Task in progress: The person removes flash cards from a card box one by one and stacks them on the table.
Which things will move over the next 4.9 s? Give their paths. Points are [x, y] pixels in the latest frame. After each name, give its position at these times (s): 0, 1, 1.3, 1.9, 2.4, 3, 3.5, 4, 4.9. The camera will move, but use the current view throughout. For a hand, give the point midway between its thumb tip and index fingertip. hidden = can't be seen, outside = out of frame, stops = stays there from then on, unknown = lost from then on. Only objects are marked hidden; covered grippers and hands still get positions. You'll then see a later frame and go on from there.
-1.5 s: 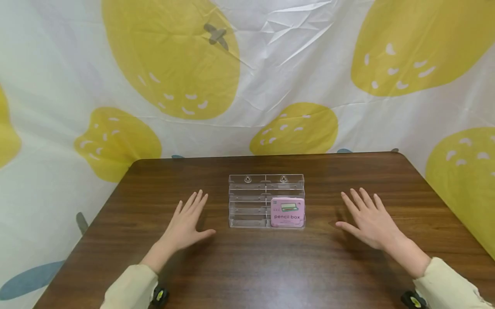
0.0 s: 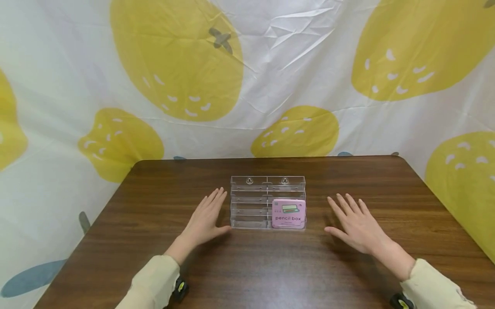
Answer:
right hand: [325, 210] [310, 202] [308, 200] [300, 195] [299, 198] [297, 202] [297, 204] [298, 204] [300, 200]

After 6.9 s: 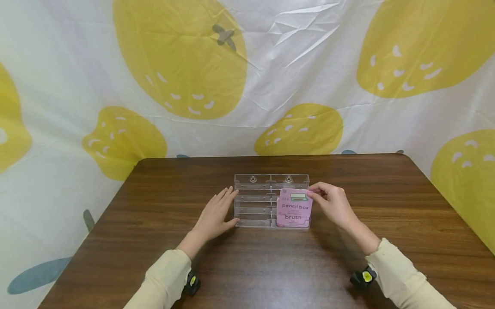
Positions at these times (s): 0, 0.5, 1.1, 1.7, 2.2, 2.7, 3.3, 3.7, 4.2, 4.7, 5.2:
pink "pencil box" flash card: [295, 204] [297, 202] [301, 203] [302, 208] [305, 211] [306, 217] [308, 224] [308, 228] [310, 237] [310, 246] [312, 250]
right hand: [306, 190] [308, 189] [312, 189] [313, 192] [315, 195] [316, 199] [317, 205] [317, 210] [318, 217] [317, 224] [319, 228]

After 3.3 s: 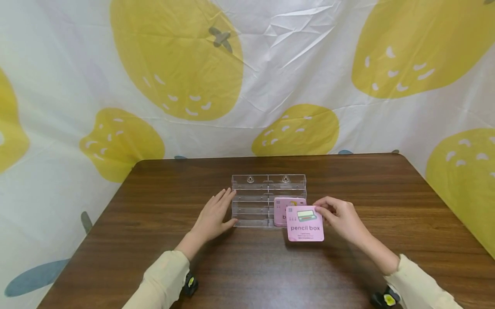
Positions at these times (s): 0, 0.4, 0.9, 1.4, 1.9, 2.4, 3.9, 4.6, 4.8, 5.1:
pink "pencil box" flash card: [305, 223] [305, 228] [307, 236] [307, 245] [309, 249] [311, 255] [311, 266] stops
right hand: [314, 205] [314, 210] [314, 216] [314, 224] [316, 228] [317, 232] [315, 242] stops

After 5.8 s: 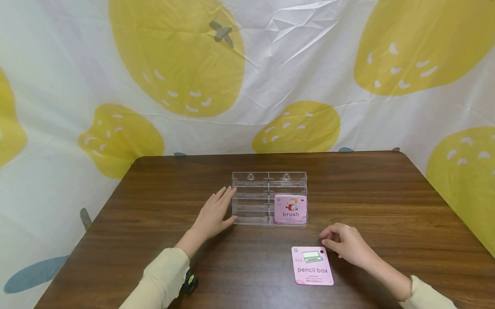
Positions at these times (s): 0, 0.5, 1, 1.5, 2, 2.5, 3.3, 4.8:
right hand: [320, 235] [320, 229] [314, 221] [312, 212] [310, 207] [308, 201] [305, 195] [301, 198]

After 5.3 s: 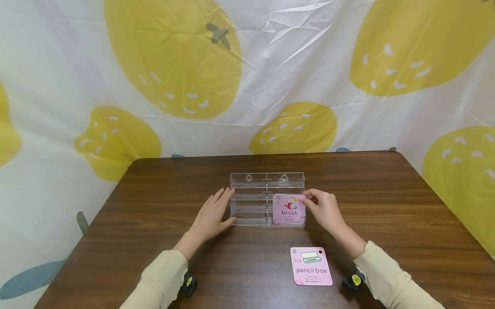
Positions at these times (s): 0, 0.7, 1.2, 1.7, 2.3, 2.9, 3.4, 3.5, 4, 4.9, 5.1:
pink "brush" flash card: [289, 209] [291, 204] [290, 203] [291, 202] [291, 199] [297, 199] [300, 204] [301, 206] [301, 215] [305, 236] [307, 239]
right hand: [300, 195] [304, 190] [304, 190] [304, 188] [306, 186] [311, 187] [315, 190] [315, 192] [315, 199] [316, 215] [317, 218]

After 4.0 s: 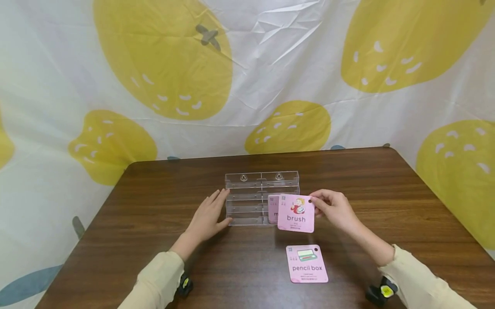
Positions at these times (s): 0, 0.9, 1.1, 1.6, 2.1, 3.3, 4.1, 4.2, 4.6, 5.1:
pink "brush" flash card: [296, 213] [300, 234] [302, 237] [302, 245] [303, 253] [305, 261] stops
right hand: [309, 197] [311, 213] [312, 216] [310, 223] [311, 231] [312, 238] [314, 241] [314, 241] [316, 242] [318, 240]

